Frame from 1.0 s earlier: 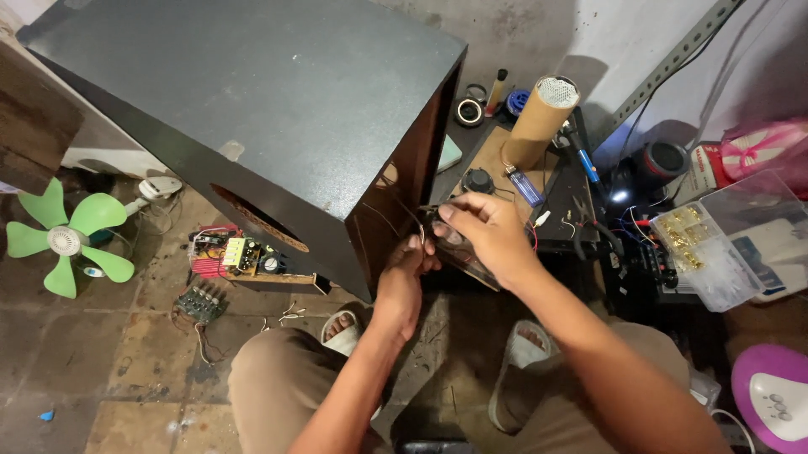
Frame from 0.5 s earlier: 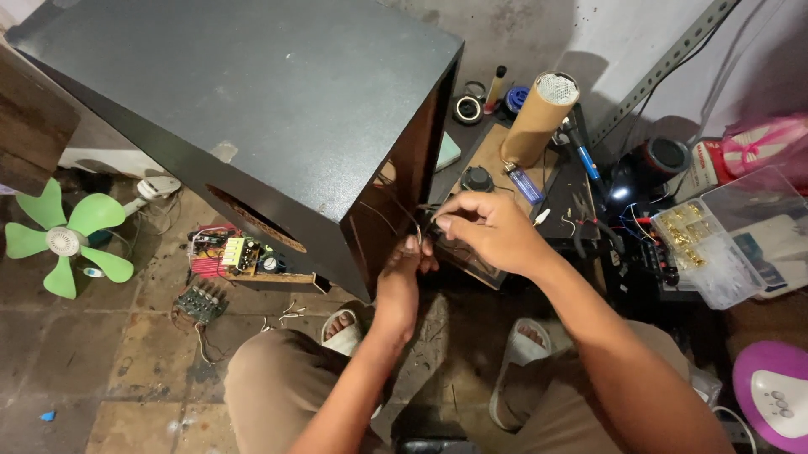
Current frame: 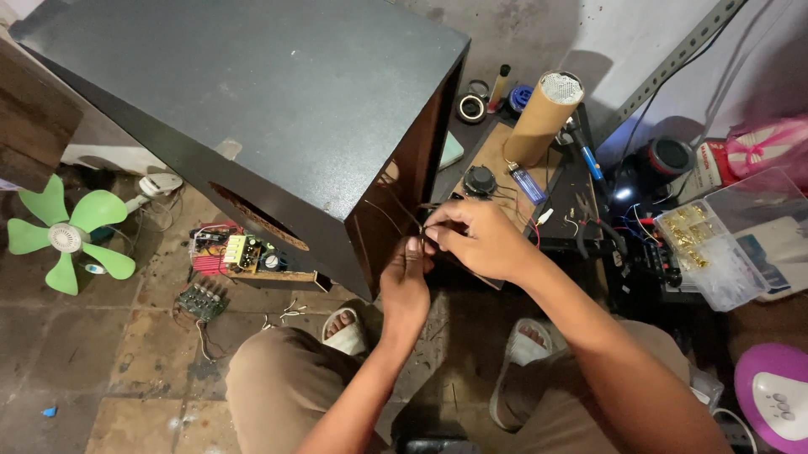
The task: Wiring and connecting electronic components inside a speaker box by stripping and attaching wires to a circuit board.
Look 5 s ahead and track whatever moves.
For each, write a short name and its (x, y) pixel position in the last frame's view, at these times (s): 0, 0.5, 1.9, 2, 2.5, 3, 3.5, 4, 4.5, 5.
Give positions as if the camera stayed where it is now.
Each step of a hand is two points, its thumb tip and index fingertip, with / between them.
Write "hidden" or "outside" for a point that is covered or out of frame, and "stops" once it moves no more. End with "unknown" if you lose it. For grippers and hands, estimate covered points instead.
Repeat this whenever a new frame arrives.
thin dark wire: (415, 222) (413, 223) (412, 237) (413, 236) (428, 229) (431, 230) (431, 222) (437, 209) (456, 213) (457, 207)
left hand: (410, 239)/(435, 252) (404, 242)/(434, 254) (410, 251)/(439, 260) (411, 249)/(439, 256) (440, 234)/(463, 245) (443, 233)/(461, 234) (450, 224)/(470, 225) (439, 239)/(441, 240) (448, 211)/(461, 197) (453, 193)/(454, 185)
right hand: (430, 233)/(420, 231) (424, 238)/(417, 234) (421, 237)/(425, 249) (421, 246)/(420, 239) (444, 247)/(444, 233) (445, 242)/(444, 232) (451, 236)/(446, 233) (460, 224)/(456, 224) (463, 221)/(460, 220) (462, 222)/(461, 195)

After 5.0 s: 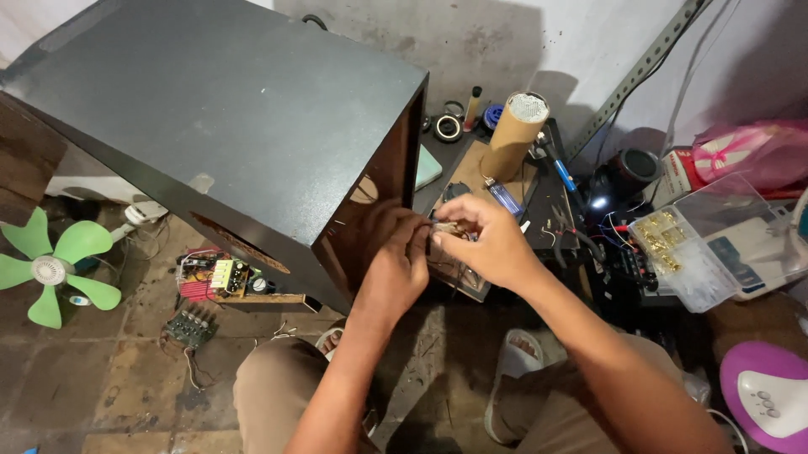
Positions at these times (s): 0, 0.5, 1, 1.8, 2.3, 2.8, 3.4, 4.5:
left hand: (426, 212)/(427, 204) (427, 221)/(433, 217) (428, 222)/(431, 216) (433, 220)/(432, 213) (433, 222)/(430, 212) (437, 219)/(438, 214) (440, 221)/(446, 216) (446, 218)/(438, 190)
right hand: (439, 239)/(437, 213) (437, 223)/(434, 225) (443, 221)/(438, 218) (448, 220)/(439, 213) (443, 218)/(438, 218) (448, 221)/(441, 218) stops

